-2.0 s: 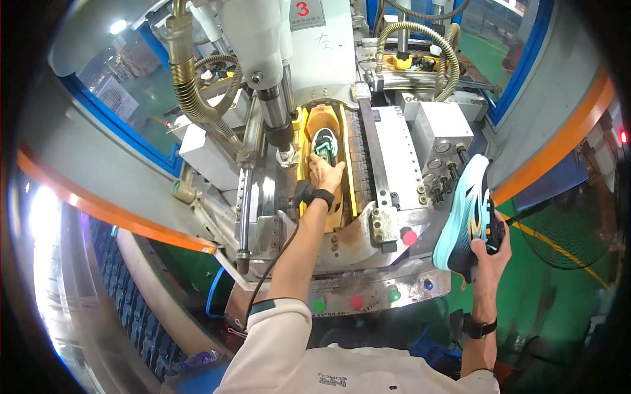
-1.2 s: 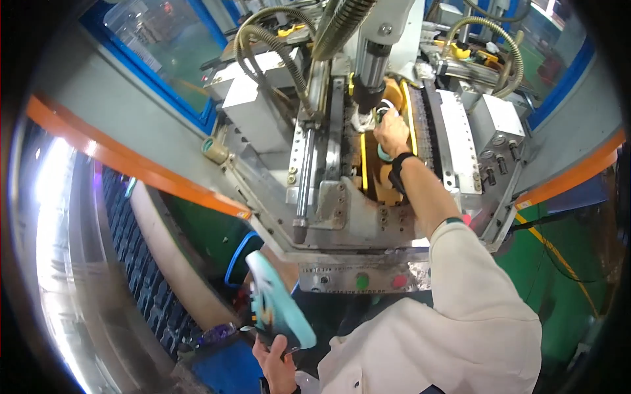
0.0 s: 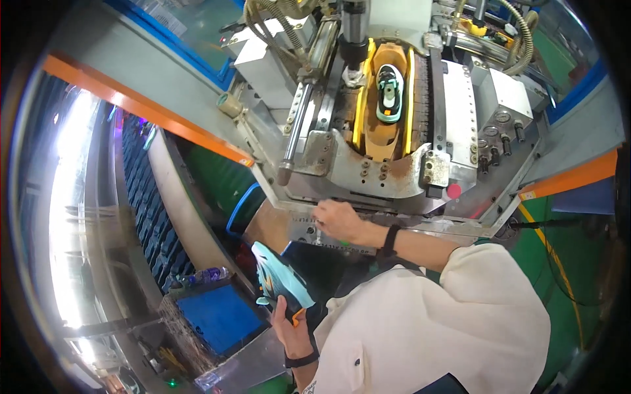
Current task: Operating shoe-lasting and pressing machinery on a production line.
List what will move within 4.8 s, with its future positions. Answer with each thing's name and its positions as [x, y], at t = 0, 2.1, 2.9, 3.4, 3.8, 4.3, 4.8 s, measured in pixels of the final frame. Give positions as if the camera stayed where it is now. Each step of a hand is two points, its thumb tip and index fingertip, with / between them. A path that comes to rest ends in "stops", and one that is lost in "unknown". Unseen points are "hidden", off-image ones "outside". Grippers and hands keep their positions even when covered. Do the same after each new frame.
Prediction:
black and turquoise sneaker: [281, 284] [284, 386] [279, 386] hidden hidden hidden hidden
black and turquoise sneaker: hidden [129, 358] [115, 350] [134, 370] [206, 326] [409, 177] [507, 175]
left hand: [278, 299]/[281, 292] [290, 382]/[292, 383] [286, 373]/[292, 382] [243, 377]/[245, 367] [189, 358]/[200, 333] [374, 196]/[354, 154] [398, 95]/[378, 87]
right hand: [320, 220]/[315, 212] [139, 120]/[138, 113] [114, 351]/[108, 342] [131, 367]/[109, 375] [185, 316]/[148, 324] [420, 194]/[434, 166] [512, 197]/[532, 180]

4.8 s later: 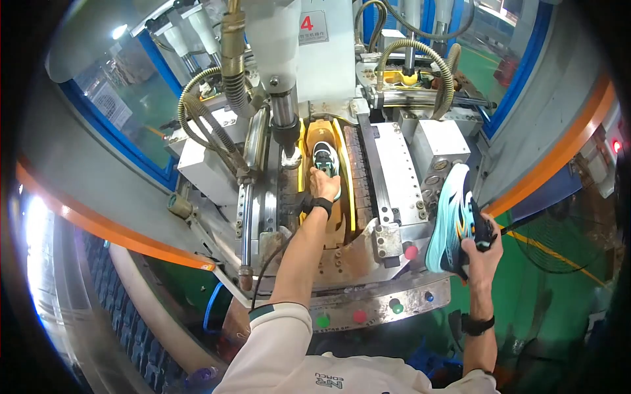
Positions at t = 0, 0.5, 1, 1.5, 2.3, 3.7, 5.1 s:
black and turquoise sneaker: [457, 223] [332, 173] [318, 187] [318, 187] hidden hidden hidden
black and turquoise sneaker: [325, 164] [285, 283] [251, 384] outside outside hidden hidden
left hand: [338, 175]/[317, 171] [278, 315]/[275, 297] outside outside outside unknown
right hand: [468, 241]/[483, 216] [333, 160]/[342, 151] [302, 253]/[293, 241] [308, 303]/[304, 302] [154, 372]/[151, 363] outside outside

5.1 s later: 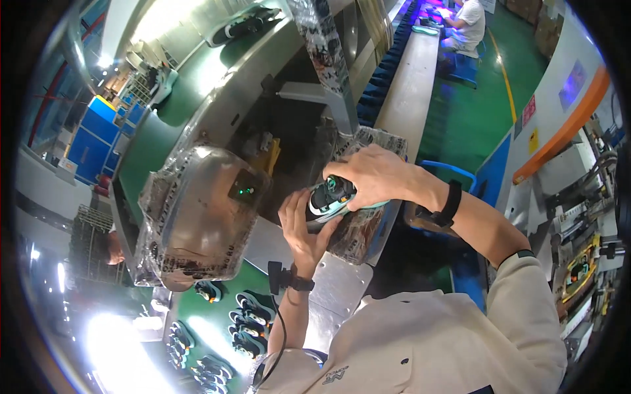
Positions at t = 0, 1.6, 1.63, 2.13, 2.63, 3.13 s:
black and turquoise sneaker: [340, 197] [557, 361] [556, 362] [580, 285] [582, 260] [576, 271]
black and turquoise sneaker: [579, 271] [590, 275] [589, 273] [589, 283] [496, 243] [472, 312]
left hand: [338, 217]/[308, 192] [573, 278]/[574, 260] [572, 276]/[574, 257] [563, 282]/[563, 277] [477, 267]/[470, 254] [451, 321]/[446, 313]

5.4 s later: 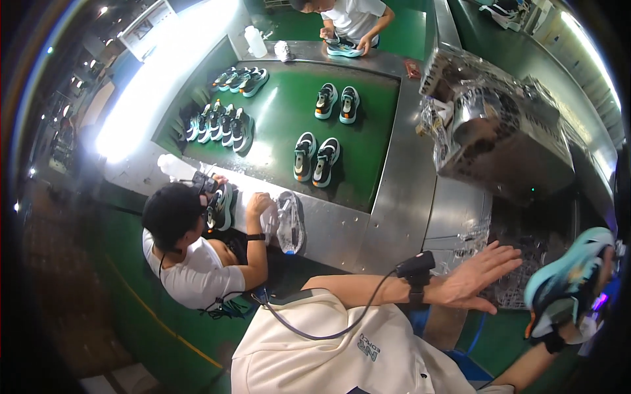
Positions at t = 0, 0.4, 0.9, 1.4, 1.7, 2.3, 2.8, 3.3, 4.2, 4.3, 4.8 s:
black and turquoise sneaker: [569, 279] [520, 266] [524, 267] [531, 259] stops
left hand: [489, 308]/[511, 252] [496, 311]/[515, 262] [498, 310]/[521, 265] [496, 304]/[512, 263] [495, 303]/[509, 268] [495, 303]/[506, 273] [495, 302]/[505, 274] [495, 305]/[505, 278] stops
right hand: [569, 235]/[575, 221] [551, 243]/[542, 236] [531, 264]/[544, 242] [541, 268]/[552, 236] [538, 266]/[549, 240] [539, 267]/[549, 242] [538, 268]/[549, 242] [538, 270]/[548, 245] stops

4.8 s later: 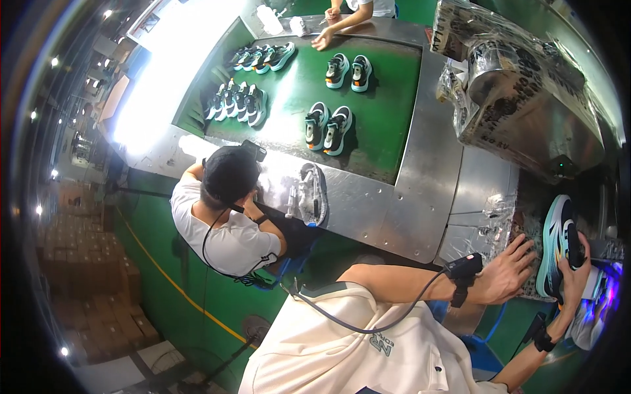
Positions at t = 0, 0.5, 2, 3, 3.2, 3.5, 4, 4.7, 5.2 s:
black and turquoise sneaker: [559, 246] [560, 251] outside outside outside outside outside hidden hidden
black and turquoise sneaker: hidden hidden outside outside outside outside [402, 324] [378, 135] [392, 134]
left hand: [516, 295]/[528, 268] [514, 299]/[527, 272] outside outside outside [413, 384]/[418, 376] [390, 307]/[391, 302] [387, 158]/[374, 145] [401, 167]/[384, 146]
right hand: [565, 260]/[577, 234] [563, 263]/[576, 236] outside outside outside outside [402, 382]/[406, 382] unknown

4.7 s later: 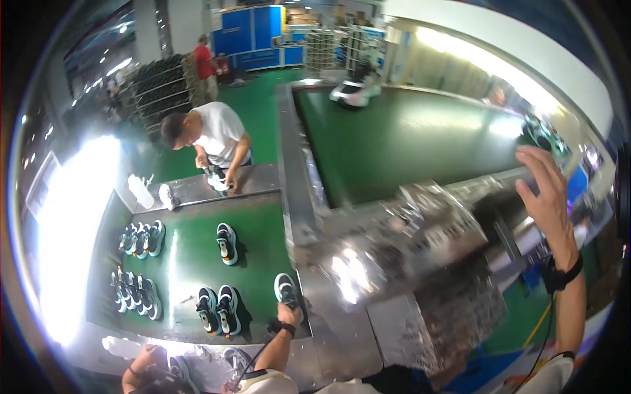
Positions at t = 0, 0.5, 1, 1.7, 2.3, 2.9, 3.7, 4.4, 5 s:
black and turquoise sneaker: [287, 294] [299, 289] [300, 285] hidden hidden hidden hidden hidden hidden
black and turquoise sneaker: [355, 91] [355, 91] [366, 91] [564, 173] outside hidden hidden hidden hidden
left hand: [302, 307]/[286, 300] [318, 311]/[296, 300] [319, 306]/[298, 296] [326, 314]/[308, 302] outside unknown
right hand: [526, 187]/[525, 161] [406, 91]/[369, 70] [391, 86]/[379, 76] [554, 211]/[569, 171] unknown

